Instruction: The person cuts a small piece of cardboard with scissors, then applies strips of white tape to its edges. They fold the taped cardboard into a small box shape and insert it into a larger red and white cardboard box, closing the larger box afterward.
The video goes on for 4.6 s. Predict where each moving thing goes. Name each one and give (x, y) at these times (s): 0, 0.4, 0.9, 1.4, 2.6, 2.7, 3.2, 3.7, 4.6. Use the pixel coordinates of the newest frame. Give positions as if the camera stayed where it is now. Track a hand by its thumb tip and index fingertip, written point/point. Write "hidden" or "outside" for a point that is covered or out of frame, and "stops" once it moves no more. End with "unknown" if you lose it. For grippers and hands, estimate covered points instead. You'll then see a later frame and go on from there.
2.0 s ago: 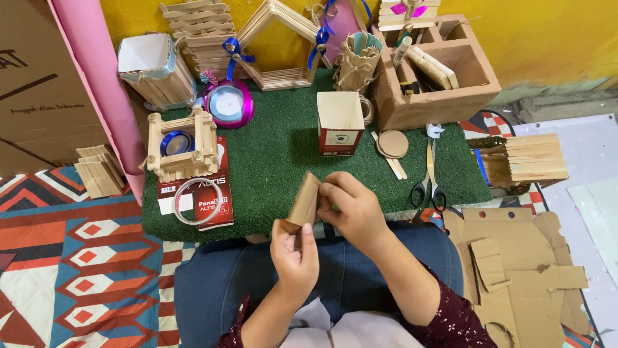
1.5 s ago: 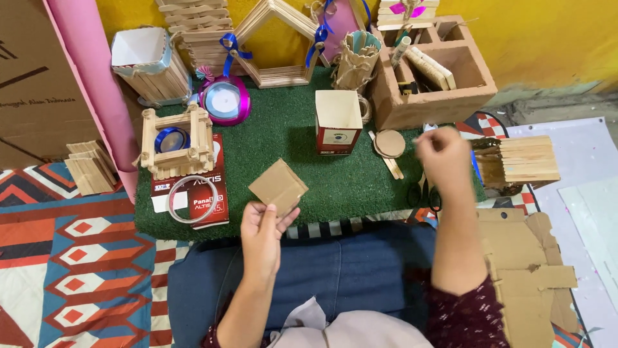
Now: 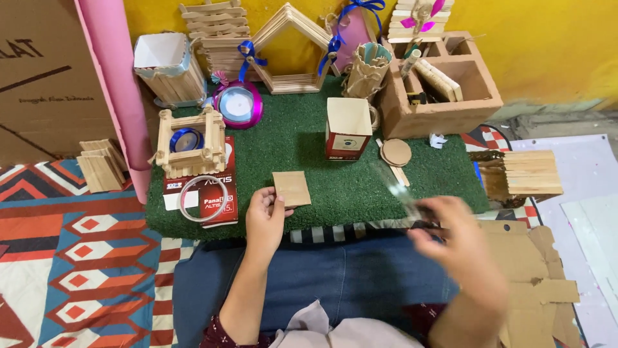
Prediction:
small brown cardboard square: (292, 189) (295, 186) (291, 188) (301, 184) (320, 184) (323, 180) (316, 192) (308, 182) hidden
black-handled scissors: (408, 203) (210, 197) (218, 191) stops
red and white light bulb box: (348, 130) (348, 130) (348, 130) (352, 126) (358, 139) (366, 136) (362, 161) (361, 171) (358, 174)
left hand: (280, 198)/(278, 190) (289, 208)/(274, 185) (297, 206)/(285, 190) (305, 202)/(293, 187) (319, 207)/(299, 167) (322, 205)/(295, 166) (331, 212)/(299, 163) (334, 213)/(300, 161) (335, 221)/(304, 167)
right hand: (413, 238)/(419, 204) (240, 213)/(241, 184) (277, 165)/(280, 142) (351, 148)/(371, 79) (390, 150)/(363, 130) (401, 148)/(367, 128) (389, 177)/(378, 139) (388, 173)/(378, 131) (366, 179)/(364, 121)

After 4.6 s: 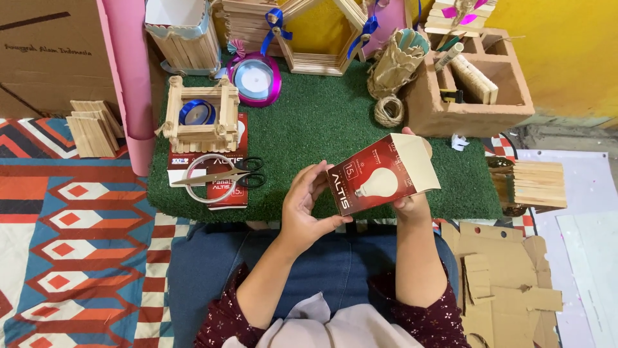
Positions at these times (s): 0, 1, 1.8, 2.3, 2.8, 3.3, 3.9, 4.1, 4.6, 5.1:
small brown cardboard square: hidden hidden hidden (332, 196) (338, 198) (346, 196) (364, 226) (367, 229) (377, 236) (378, 239)
red and white light bulb box: (381, 176) (318, 158) (350, 158) (341, 161) (349, 170) (350, 172) (337, 213) (340, 218) (345, 234) (345, 235)
left hand: (354, 223)/(325, 162) (298, 204)/(301, 170) (327, 212)/(304, 161) (313, 190)/(314, 160) (319, 192)/(322, 164) (350, 226)/(310, 164) (343, 233)/(354, 190) (357, 249)/(347, 190) (356, 264)/(355, 203) (359, 268)/(358, 212)
right hand: (394, 183)/(391, 119) (330, 216)/(351, 152) (353, 207)/(369, 155) (374, 203)/(379, 151) (361, 211)/(363, 170) (375, 211)/(372, 173) (346, 258)/(351, 188) (353, 258)/(360, 195) (362, 270)/(364, 205) (363, 273)/(364, 208)

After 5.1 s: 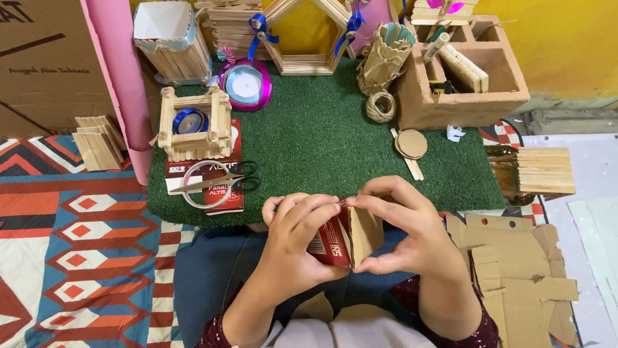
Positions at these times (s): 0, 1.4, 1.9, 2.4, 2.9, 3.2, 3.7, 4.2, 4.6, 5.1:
small brown cardboard square: (365, 235) (357, 230) (354, 229) (353, 232) (344, 229) (345, 229) (349, 248) (341, 221) (344, 224) (295, 161)
red and white light bulb box: (331, 232) (329, 222) (328, 220) (331, 218) (333, 210) (331, 210) (330, 207) (323, 219) (320, 225) (332, 200)
left hand: (350, 265)/(342, 208) (346, 256)/(331, 198) (345, 253)/(330, 201) (342, 251)/(335, 209) (344, 260)/(319, 207) (343, 261)/(324, 208) (340, 262)/(330, 233) (345, 255)/(325, 213) (343, 265)/(325, 220) (277, 203)/(285, 182)
right hand: (350, 269)/(350, 204) (346, 264)/(342, 203) (344, 266)/(341, 206) (345, 265)/(337, 207) (358, 264)/(359, 193) (361, 264)/(359, 195) (359, 267)/(354, 221) (339, 245)/(323, 237) (337, 260)/(319, 257) (345, 267)/(393, 176)

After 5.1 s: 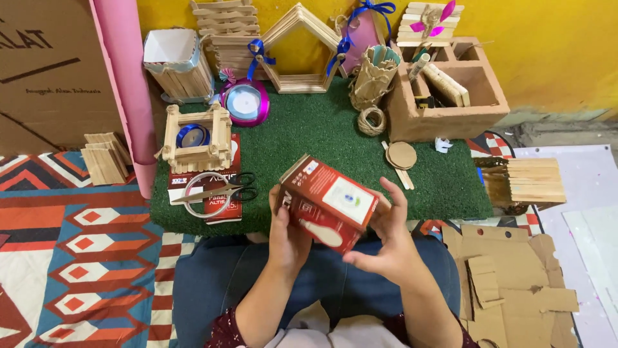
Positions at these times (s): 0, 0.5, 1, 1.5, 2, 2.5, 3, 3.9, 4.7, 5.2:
small brown cardboard square: (294, 168) hidden hidden hidden hidden hidden hidden (325, 196) (304, 195) (308, 192)
red and white light bulb box: (328, 204) (336, 197) (326, 174) (327, 171) (321, 175) (323, 175) (330, 170) (321, 166) (299, 165) (302, 162)
left hand: (277, 207)/(284, 189) (281, 214)/(303, 172) (330, 211)/(300, 156) (331, 196)/(310, 155) (326, 206)/(304, 159) (327, 209)/(308, 161) (332, 207)/(309, 172) (323, 199)/(321, 173) (304, 199)/(289, 162) (309, 199)/(280, 166)
right hand: (342, 267)/(385, 180) (352, 243)/(392, 150) (329, 209)/(341, 142) (333, 206)/(344, 150) (335, 210)/(339, 150) (334, 209)/(340, 156) (345, 185)/(346, 187) (332, 199)/(330, 177) (312, 200)/(312, 165) (455, 105)/(485, 75)

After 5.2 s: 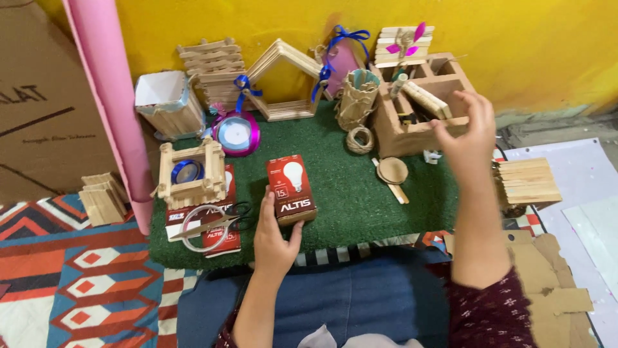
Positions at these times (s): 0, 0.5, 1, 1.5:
bundle of popsicle sticks: (428, 99) (428, 95) (430, 94) (442, 94)
left hand: (303, 222)/(271, 193) (300, 220)/(286, 208) stops
right hand: (432, 121)/(455, 92) (443, 117)/(440, 95) (453, 111)/(443, 95) (461, 111)/(454, 89)

